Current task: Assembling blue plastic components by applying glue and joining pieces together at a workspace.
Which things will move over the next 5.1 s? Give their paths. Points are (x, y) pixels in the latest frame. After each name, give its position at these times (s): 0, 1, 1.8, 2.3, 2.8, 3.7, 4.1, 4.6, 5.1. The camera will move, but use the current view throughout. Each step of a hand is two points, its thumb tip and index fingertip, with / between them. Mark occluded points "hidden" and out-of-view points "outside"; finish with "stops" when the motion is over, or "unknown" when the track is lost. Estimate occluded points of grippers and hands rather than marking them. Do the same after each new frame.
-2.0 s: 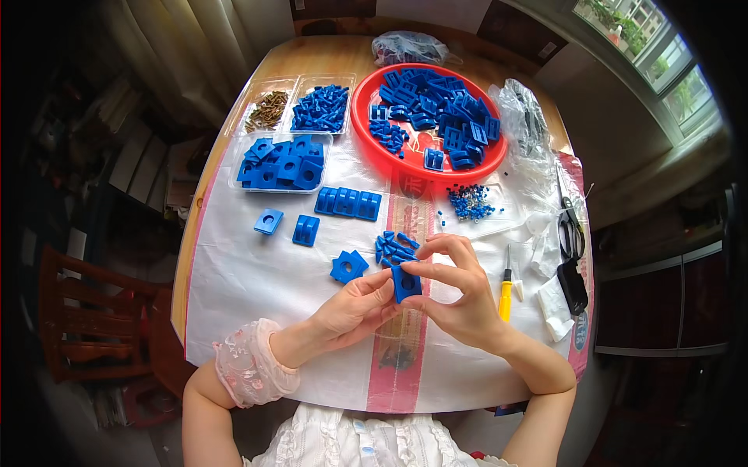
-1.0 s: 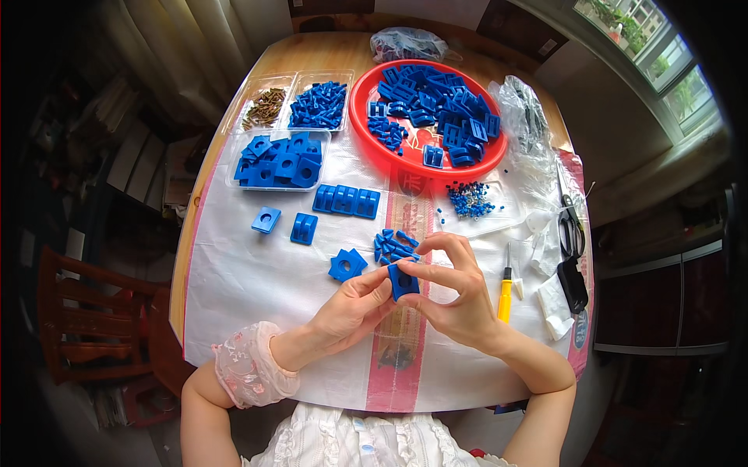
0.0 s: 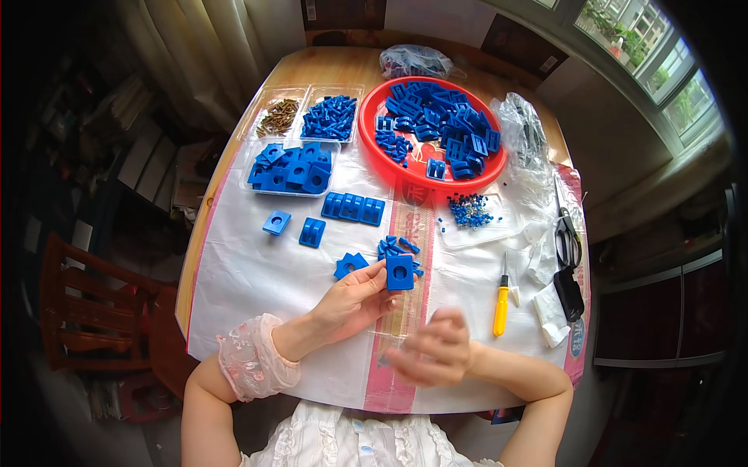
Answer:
blue square plastic part with round hole: (400, 272) (401, 279) (403, 283) (405, 285) (405, 286) (405, 287) (410, 288) (411, 289) (416, 299)
left hand: (383, 271)/(406, 261) (388, 274)/(408, 259) (387, 276)/(409, 267) (389, 277)/(410, 268) (391, 279)/(412, 273) (391, 278)/(412, 276) (398, 282)/(419, 272) (398, 285)/(417, 272) (403, 296)/(413, 287)
right hand: (402, 359)/(396, 350) (369, 399)/(380, 391) (377, 397)/(377, 388) (376, 396)/(378, 387) unknown

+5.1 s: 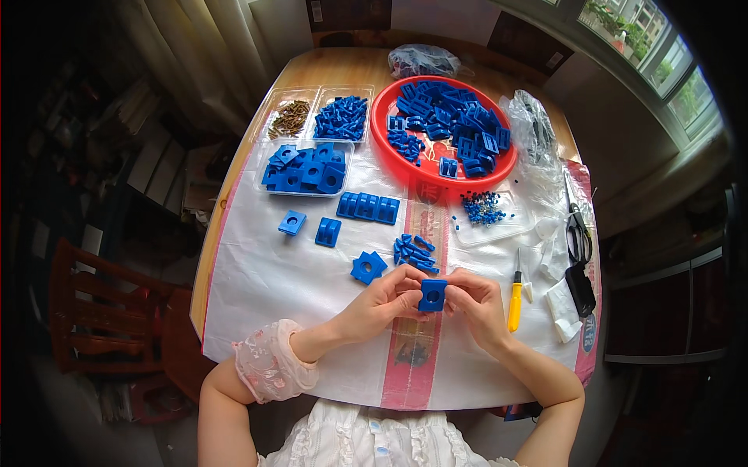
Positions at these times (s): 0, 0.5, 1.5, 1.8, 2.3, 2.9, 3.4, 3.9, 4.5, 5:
left hand: (420, 293)/(429, 284) (417, 292)/(426, 290) (411, 287)/(420, 287) (414, 292)/(422, 291) (418, 299)/(423, 297) (417, 300)/(421, 301) (418, 299)/(421, 295) (420, 296)/(420, 286) (417, 298)/(412, 297) (418, 299)/(413, 300)
right hand: (448, 289)/(436, 282) (441, 294)/(434, 291) (439, 293)/(429, 283) (435, 297)/(427, 291) (434, 304)/(427, 296) (433, 304)/(426, 295) (436, 301)/(429, 296) (441, 297)/(441, 290) (438, 299)/(445, 301) (439, 300)/(444, 303)

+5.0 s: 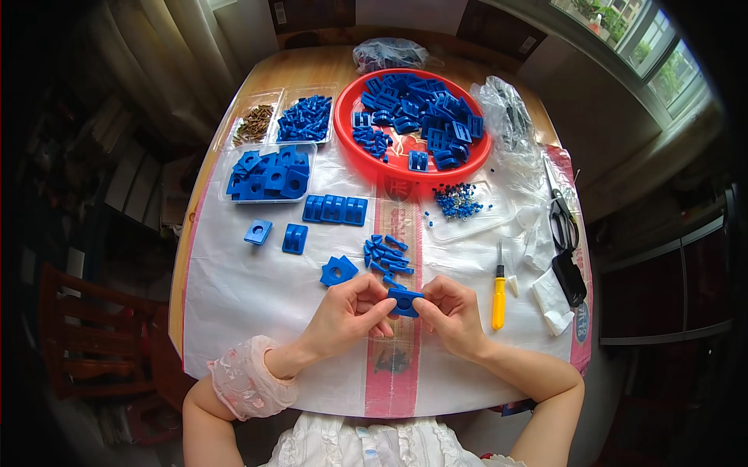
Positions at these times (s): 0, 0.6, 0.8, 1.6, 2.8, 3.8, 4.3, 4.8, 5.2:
right hand: (417, 303)/(422, 306) (416, 304)/(423, 306) (415, 310)/(419, 310) (413, 312)/(425, 316) (417, 303)/(426, 302) (416, 307)/(414, 303) (411, 313)/(409, 309) (415, 301)/(411, 292) (415, 305)/(411, 297)

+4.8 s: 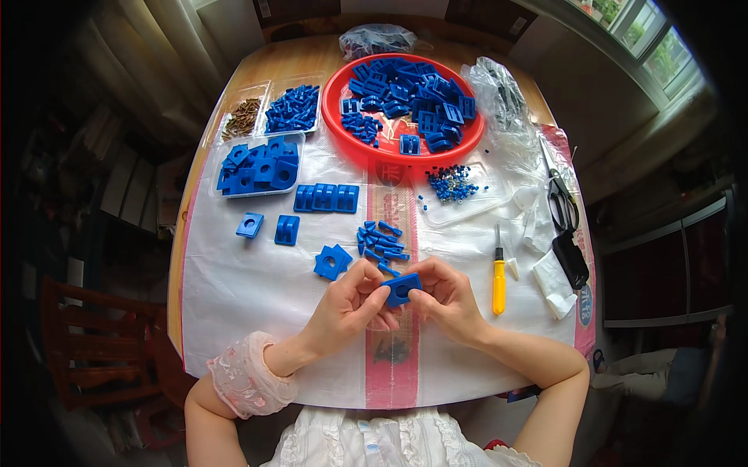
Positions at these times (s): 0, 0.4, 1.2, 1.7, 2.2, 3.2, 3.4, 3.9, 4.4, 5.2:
left hand: (385, 290)/(383, 291) (394, 300)/(393, 291) (389, 294)/(394, 282) (390, 293)/(396, 289) (389, 294)/(396, 289) (390, 296)/(397, 294) (393, 300)/(400, 297) (392, 301)/(400, 299) (391, 296)/(396, 291) (395, 305)/(397, 281)
right hand: (411, 287)/(407, 279) (412, 292)/(408, 284) (408, 290)/(404, 281) (410, 296)/(405, 289) (411, 297)/(406, 290) (407, 301)/(404, 293) (407, 301)/(405, 295) (407, 301)/(408, 299) (407, 303)/(404, 293) (405, 307)/(406, 288)

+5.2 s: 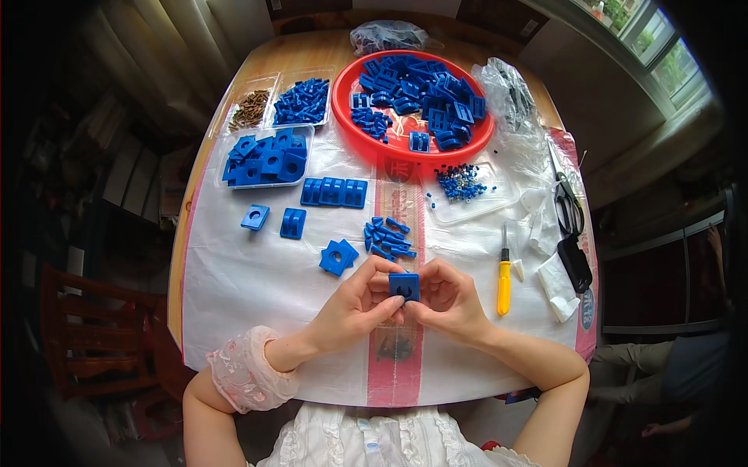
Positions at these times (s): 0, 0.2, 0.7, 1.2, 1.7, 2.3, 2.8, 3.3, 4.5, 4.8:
blue square plastic part with round hole: (404, 288) (407, 291) (409, 293) (407, 296) (411, 297) (407, 305) (408, 304) (407, 308) (398, 291) (400, 287)
left hand: (400, 303)/(404, 278) (401, 305)/(405, 281) (401, 307)/(407, 284) (402, 307)/(407, 282) (403, 310)/(407, 291) (396, 295)/(405, 294) (397, 294)/(404, 293) (401, 302)/(402, 299) (391, 287)/(388, 281) (391, 286)/(387, 283)
right hand: (410, 305)/(412, 285) (410, 308)/(414, 289) (412, 309)/(416, 291) (420, 289)/(418, 289) (417, 295)/(419, 293) (414, 300)/(418, 299) (414, 300)/(418, 298) (411, 304)/(417, 303) (404, 315)/(408, 293) (409, 305)/(412, 288)

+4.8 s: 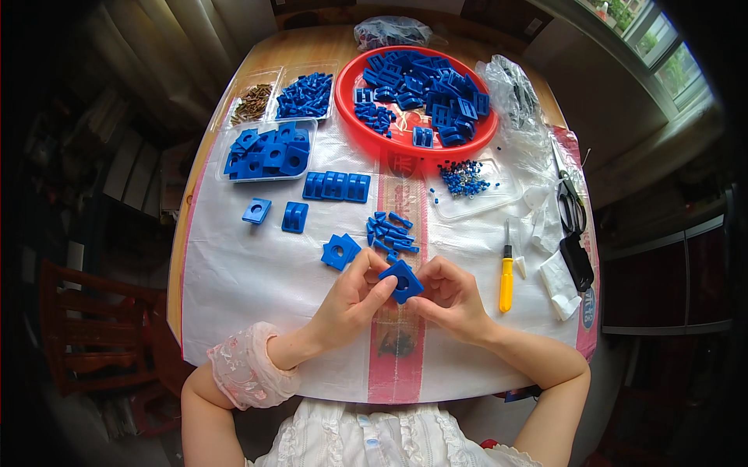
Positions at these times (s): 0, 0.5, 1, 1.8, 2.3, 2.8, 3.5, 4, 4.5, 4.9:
left hand: (394, 282)/(389, 278) (398, 290)/(387, 283) (396, 283)/(410, 265) (395, 282)/(411, 273) (395, 284)/(412, 274) (401, 289)/(411, 267) (393, 277)/(402, 265) (401, 288)/(406, 270) (401, 291)/(406, 278) (401, 291)/(407, 279)
right hand: (411, 301)/(414, 284) (420, 287)/(424, 283) (419, 288)/(426, 285) (419, 291)/(425, 285) (418, 292)/(425, 286) (420, 295)/(427, 289) (415, 298)/(423, 292) (421, 286)/(419, 276) (420, 291)/(420, 284) (419, 293)/(420, 287)

